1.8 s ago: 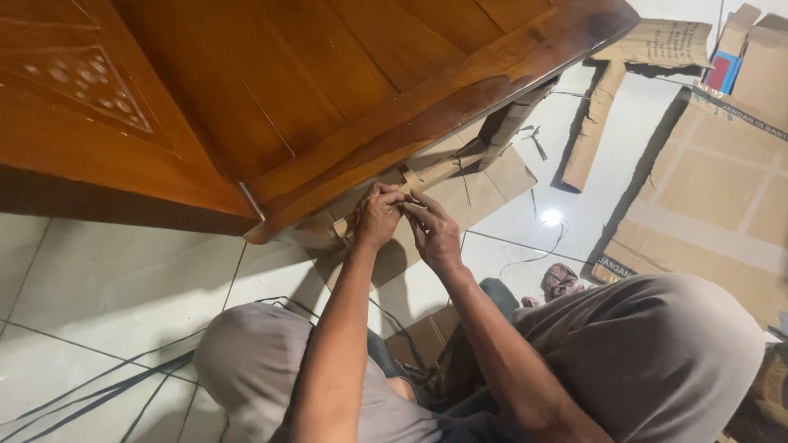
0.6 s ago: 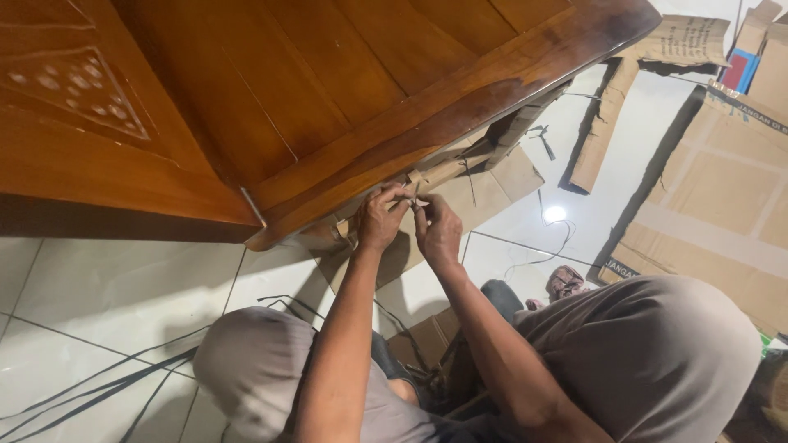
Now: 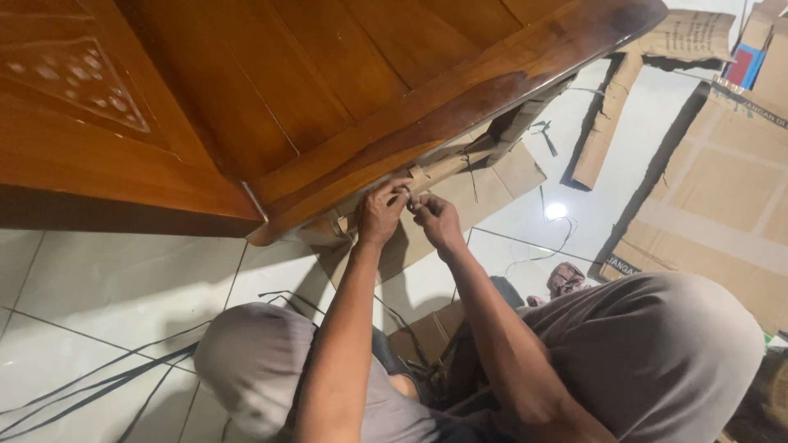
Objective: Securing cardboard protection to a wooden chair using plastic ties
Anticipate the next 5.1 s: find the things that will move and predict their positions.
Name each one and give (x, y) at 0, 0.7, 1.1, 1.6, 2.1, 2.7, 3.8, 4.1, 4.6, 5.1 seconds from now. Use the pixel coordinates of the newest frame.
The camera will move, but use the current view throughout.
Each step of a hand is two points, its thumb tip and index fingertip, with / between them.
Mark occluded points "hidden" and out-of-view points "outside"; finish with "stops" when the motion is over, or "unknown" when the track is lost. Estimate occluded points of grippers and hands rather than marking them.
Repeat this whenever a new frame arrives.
left hand: (409, 194)/(412, 184) (417, 197)/(415, 189) (400, 185)/(391, 197) (394, 185)/(394, 182) (390, 187)/(391, 185) (405, 193)/(403, 185) (409, 196)/(408, 192) (414, 200)/(411, 194) (401, 199)/(411, 186) (404, 201)/(408, 196)
right hand: (413, 206)/(410, 205) (422, 200)/(420, 196) (421, 206)/(418, 203) (426, 214)/(423, 212) (428, 220)/(422, 220) (425, 222)/(419, 220) (416, 213)/(416, 215) (418, 201)/(414, 197) (407, 200)/(406, 201) (414, 199)/(414, 200)

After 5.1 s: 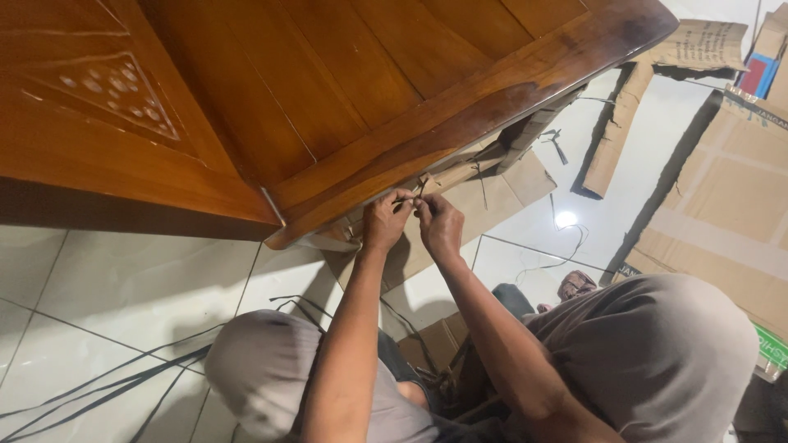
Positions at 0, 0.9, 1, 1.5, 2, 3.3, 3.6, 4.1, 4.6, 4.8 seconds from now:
dark plastic tie: (417, 197) (412, 198) (412, 198) (412, 196) (413, 197) (414, 211) (413, 213) (407, 209) (404, 200) (404, 200)
left hand: (408, 205)/(412, 199) (408, 203)/(412, 198) (407, 203)/(412, 197) (406, 202)/(407, 199) (407, 202)/(407, 201) (409, 199)/(406, 197) (409, 199)/(405, 199) (421, 224)/(411, 194) (454, 254)/(444, 225) (469, 260)/(468, 243)
right hand: (418, 202)/(418, 204) (418, 206)/(416, 203) (416, 206)/(414, 203) (413, 205)/(413, 206) (415, 205)/(414, 206) (420, 227)/(421, 237) (423, 235)/(424, 248) (439, 273)/(439, 278) (487, 261)/(491, 258) (528, 258)/(541, 250)

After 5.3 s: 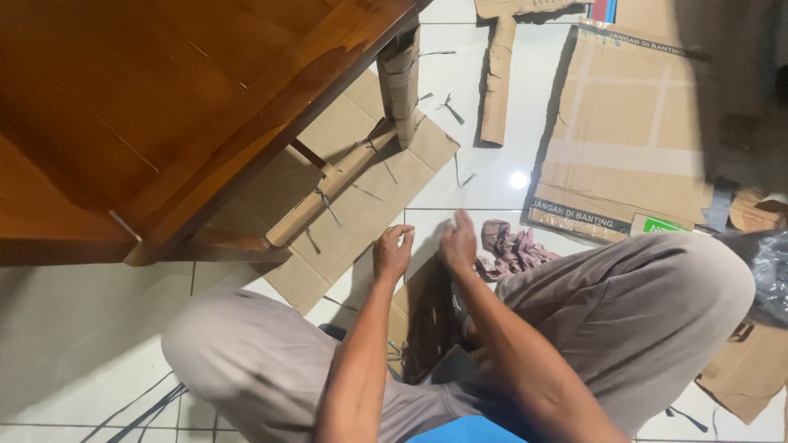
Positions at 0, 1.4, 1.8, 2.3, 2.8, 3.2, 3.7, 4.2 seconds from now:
thin dark plastic tie: (459, 197) (388, 253) (392, 251) (403, 257) (388, 266) (358, 268) (300, 255) (272, 246)
left hand: (411, 233)/(414, 231) (387, 232)/(375, 209) (400, 243)/(399, 234) (372, 255)/(374, 258) (292, 231)/(282, 210) (288, 226)/(282, 209) (278, 227)/(276, 222) (270, 224)/(281, 230)
right hand: (450, 231)/(456, 214) (405, 231)/(404, 237) (413, 224)/(415, 222) (419, 221)/(421, 223) (395, 236)/(397, 241) (366, 251)/(368, 254) (313, 239)/(315, 240) (287, 235)/(286, 227)

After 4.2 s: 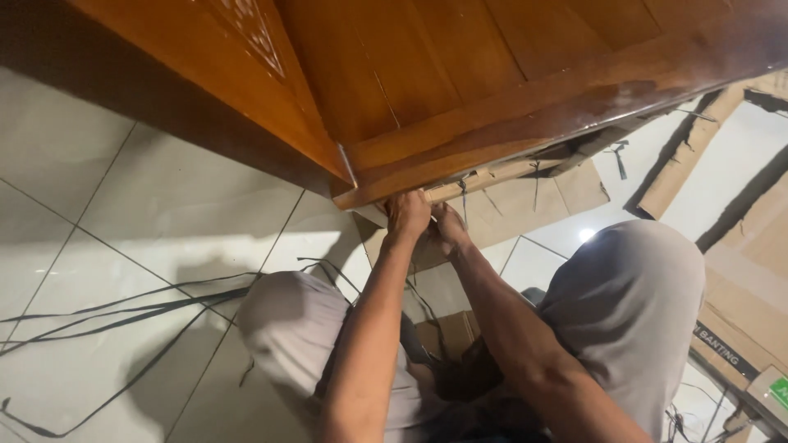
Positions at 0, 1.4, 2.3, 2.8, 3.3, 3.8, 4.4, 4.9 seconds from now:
thin dark plastic tie: (432, 218) (429, 229) (424, 231) (430, 232) (418, 234) (421, 225) stops
left hand: (420, 192)/(421, 201) (429, 196)/(433, 197) (430, 240)/(431, 238) (432, 257)/(438, 247) (418, 250)/(417, 244) (419, 233)/(416, 237) (413, 239)/(411, 238) (415, 239)/(415, 240)
right hand: (425, 208)/(423, 200) (431, 239)/(430, 245) (436, 259)/(434, 258) (428, 222)/(430, 225) (420, 235)/(420, 234) (426, 238)/(423, 230) (435, 225)/(430, 225) (436, 237)/(426, 232)

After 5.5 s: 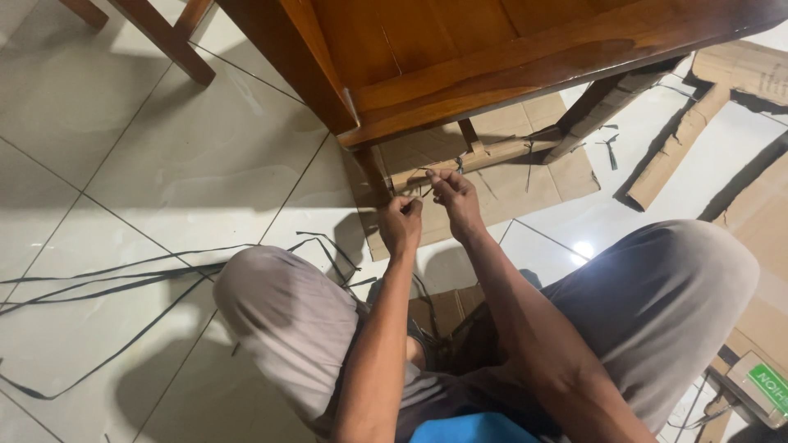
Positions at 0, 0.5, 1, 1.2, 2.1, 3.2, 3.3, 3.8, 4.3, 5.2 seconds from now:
left hand: (419, 203)/(416, 203) (422, 205)/(420, 204) (418, 179)/(416, 184) (421, 177)/(421, 183) (420, 173)/(419, 175) (422, 168)/(420, 168) (419, 166)/(420, 163) (418, 151)/(421, 153) (421, 147)/(424, 148) (428, 163)/(422, 149)
right hand: (432, 179)/(430, 177) (430, 177)/(423, 176) (425, 192)/(420, 187) (420, 186)/(423, 186) (420, 184)/(421, 182) (426, 186)/(425, 185) (429, 189)/(428, 189) (431, 202)/(429, 201) (434, 202)/(432, 204) (437, 188)/(435, 175)

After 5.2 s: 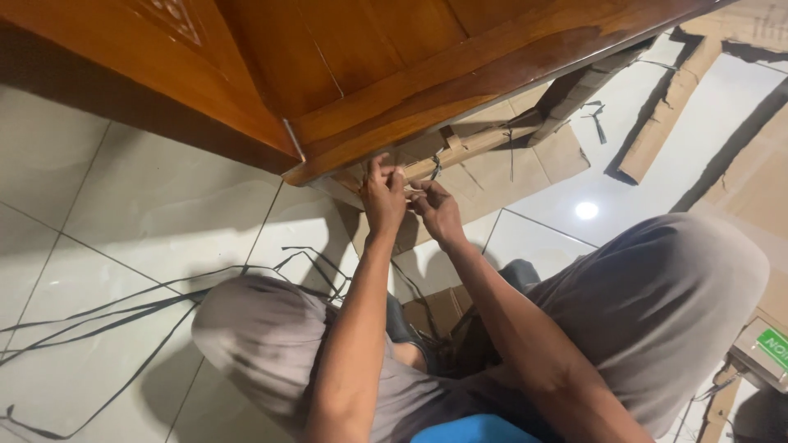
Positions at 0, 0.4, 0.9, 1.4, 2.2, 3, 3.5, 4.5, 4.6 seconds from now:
left hand: (400, 172)/(392, 158) (394, 186)/(382, 156) (399, 189)/(387, 175) (393, 184)/(393, 185) (391, 191)/(393, 191) (392, 190)/(394, 186) (387, 193)/(390, 186) stops
right hand: (412, 197)/(410, 183) (405, 194)/(406, 192) (405, 187)/(410, 191) (402, 193)/(406, 197) (401, 189)/(396, 190) (399, 187)/(400, 184) (395, 188)/(396, 195) (397, 192)/(399, 198) (398, 195)/(400, 200)

